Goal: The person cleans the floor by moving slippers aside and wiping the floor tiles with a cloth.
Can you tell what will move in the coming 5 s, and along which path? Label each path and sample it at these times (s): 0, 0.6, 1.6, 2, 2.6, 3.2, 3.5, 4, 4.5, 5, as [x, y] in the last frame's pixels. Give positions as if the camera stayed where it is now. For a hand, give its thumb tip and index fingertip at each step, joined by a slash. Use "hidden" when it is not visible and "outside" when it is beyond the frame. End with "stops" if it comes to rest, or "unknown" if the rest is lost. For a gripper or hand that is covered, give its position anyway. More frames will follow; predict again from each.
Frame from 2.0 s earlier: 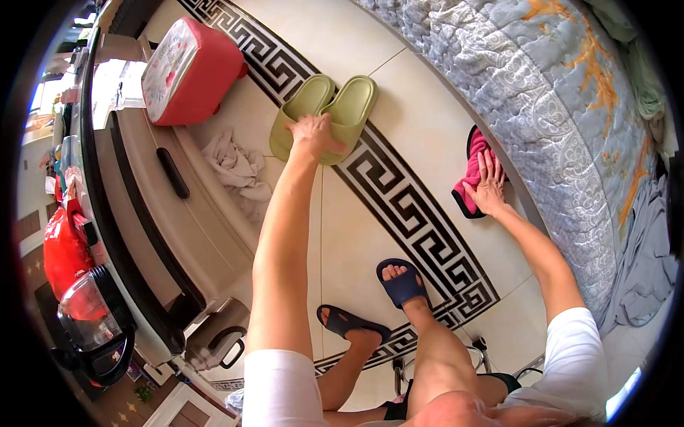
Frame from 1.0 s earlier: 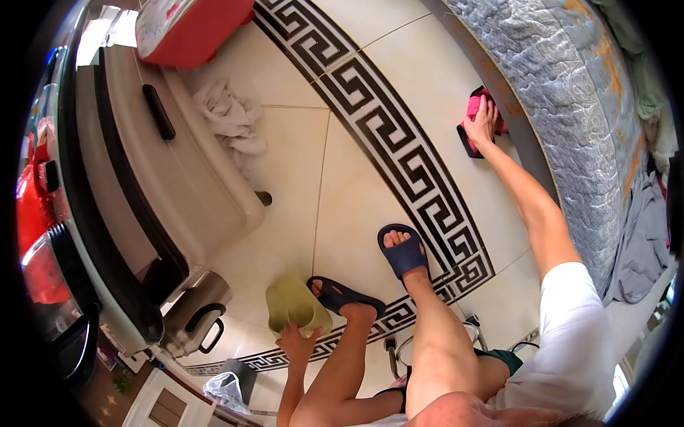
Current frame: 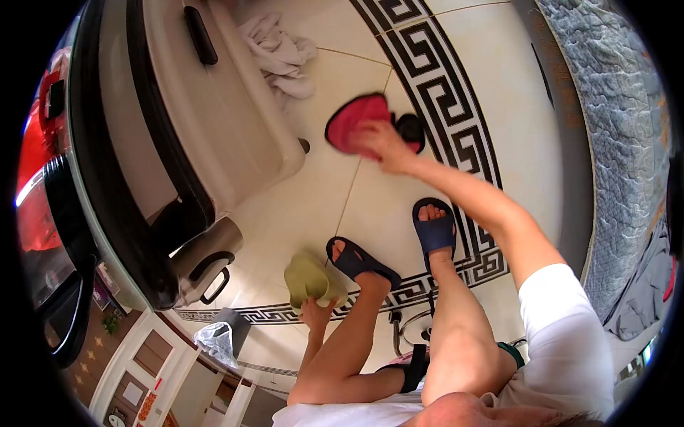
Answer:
pair of green slippers: [313, 283] [306, 288] [299, 280] [321, 298] stops
pink cloth with black trim: [368, 126] [482, 112] [365, 166] [411, 105] [393, 162] [367, 132] [387, 136] [489, 158] stops
crumpled white cloth: [278, 56] [278, 56] [278, 56] [278, 56] [278, 56] [278, 56] [282, 48] [384, 96] [375, 93] [295, 284]
left hand: [337, 301]/[316, 299] [330, 304]/[312, 304] [320, 301]/[299, 290] [335, 273]/[321, 253] [347, 252]/[336, 231] [321, 85]/[294, 63] [322, 72]/[312, 69] [366, 124]/[350, 94] [345, 151]/[337, 139] [290, 307]/[281, 295]
right hand: [374, 155]/[353, 141] [482, 116]/[494, 85] [376, 174]/[354, 166] [423, 127]/[403, 105] [401, 162]/[384, 133] [386, 152]/[365, 139] [404, 160]/[387, 141] [488, 181]/[487, 153] stops

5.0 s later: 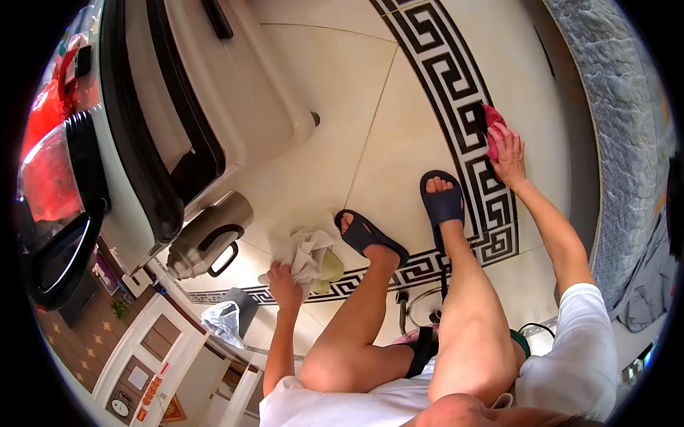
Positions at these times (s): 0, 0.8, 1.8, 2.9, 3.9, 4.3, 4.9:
pink cloth with black trim: [494, 132] [495, 132] [501, 185] hidden outside outside outside
crumpled white cloth: [302, 254] [289, 251] [299, 252] stops
low rolling seat with chrome frame: [422, 318] [422, 318] [447, 297] [468, 195] stops
left hand: [297, 279]/[288, 267] [328, 246]/[314, 227] [351, 311]/[342, 298] [382, 157]/[384, 147] outside outside outside
right hand: [494, 155]/[491, 127] [494, 154]/[489, 125] [499, 217]/[499, 190] [553, 207]/[555, 187] outside outside outside

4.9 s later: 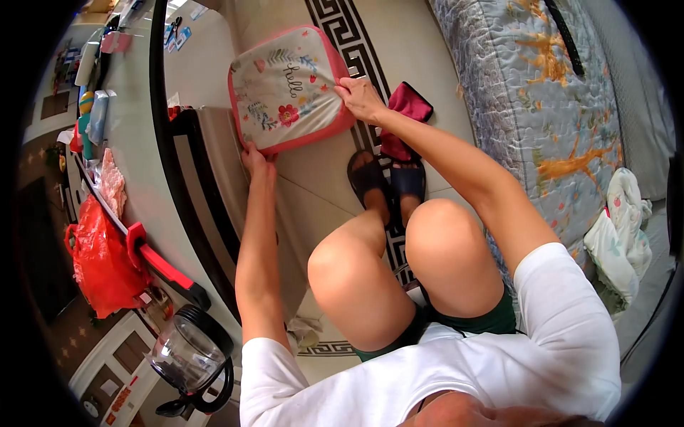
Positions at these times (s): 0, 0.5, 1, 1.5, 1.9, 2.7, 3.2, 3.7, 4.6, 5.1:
pink cloth with black trim: [406, 115] [406, 115] [406, 115] [406, 115] [406, 115] [408, 119] [410, 114] [452, 121] [438, 87] [425, 52]
stool with pink floral cover: [291, 91] [325, 98] [459, 101] [622, 158] [631, 129] [637, 108] stops
low rolling seat with chrome frame: [414, 289] hidden hidden hidden hidden hidden [408, 288] [410, 272] [392, 221] [341, 102]
left hand: [251, 136]/[252, 140] [265, 139]/[265, 142] unknown
right hand: [334, 86]/[341, 89] [381, 106]/[387, 110] [590, 160]/[579, 145] [586, 218]/[582, 208] [579, 206]/[581, 191] [405, 150]/[406, 126] [416, 122]/[419, 108] [437, 146]/[454, 119] [434, 97]/[447, 72] [416, 54]/[431, 36]

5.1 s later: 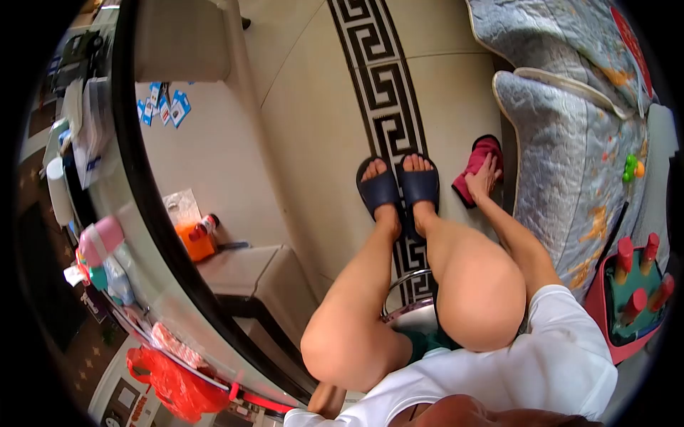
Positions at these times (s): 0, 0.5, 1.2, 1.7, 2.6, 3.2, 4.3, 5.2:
pink cloth with black trim: [478, 169] [422, 82] [466, 144] [360, 41] [322, 66] [335, 103] [339, 125] [332, 99]
low rolling seat with chrome frame: [411, 306] [426, 281] stops
left hand: [383, 183]/[385, 185] [352, 198]/[356, 197] [353, 183]/[356, 178] [365, 185]/[368, 181] [346, 169]/[347, 160] [343, 118]/[343, 92] [339, 144]/[344, 117] [331, 117]/[336, 91]
right hand: [469, 172]/[490, 152] [417, 109]/[407, 84] [465, 164]/[477, 141] [366, 64]/[353, 41] [348, 88]/[325, 62] [408, 121]/[403, 88] [405, 124]/[405, 90] [404, 125]/[406, 91]

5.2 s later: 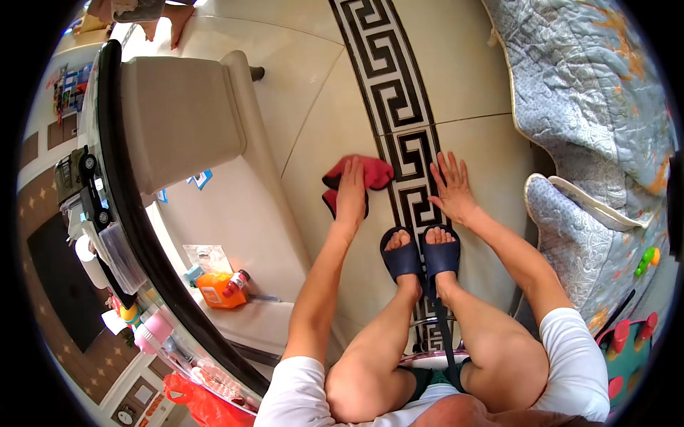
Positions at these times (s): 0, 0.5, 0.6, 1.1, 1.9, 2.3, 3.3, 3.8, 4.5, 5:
pink cloth with black trim: [356, 181] [359, 193] [355, 188] [349, 154] [356, 144] [368, 222] [325, 246] [352, 293] [347, 279] [347, 275]
left hand: [355, 192]/[360, 165] [358, 199]/[361, 173] [353, 196]/[353, 169] [352, 161]/[354, 133] [358, 148]/[363, 126] [365, 221]/[373, 204] [334, 263]/[323, 245] [355, 303]/[340, 290] [347, 286]/[331, 269] [347, 280]/[328, 263]

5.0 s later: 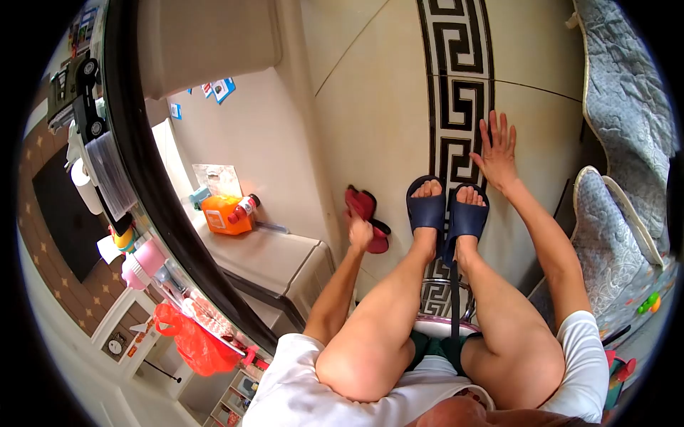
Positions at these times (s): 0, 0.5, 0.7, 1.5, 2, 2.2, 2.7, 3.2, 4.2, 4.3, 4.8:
pink cloth with black trim: [364, 217] [370, 216] [363, 213] [365, 215] [380, 232] [369, 268] [348, 203] [372, 221] [248, 153] [251, 136] [369, 154]
left hand: [363, 221]/[347, 200] [368, 226]/[354, 203] [360, 223]/[344, 200] [363, 223]/[350, 200] [382, 232]/[374, 215] [433, 203]/[428, 190] [351, 196]/[337, 183] [359, 240]/[352, 214] [252, 145]/[235, 135] [260, 133]/[243, 114] [353, 170]/[340, 136]

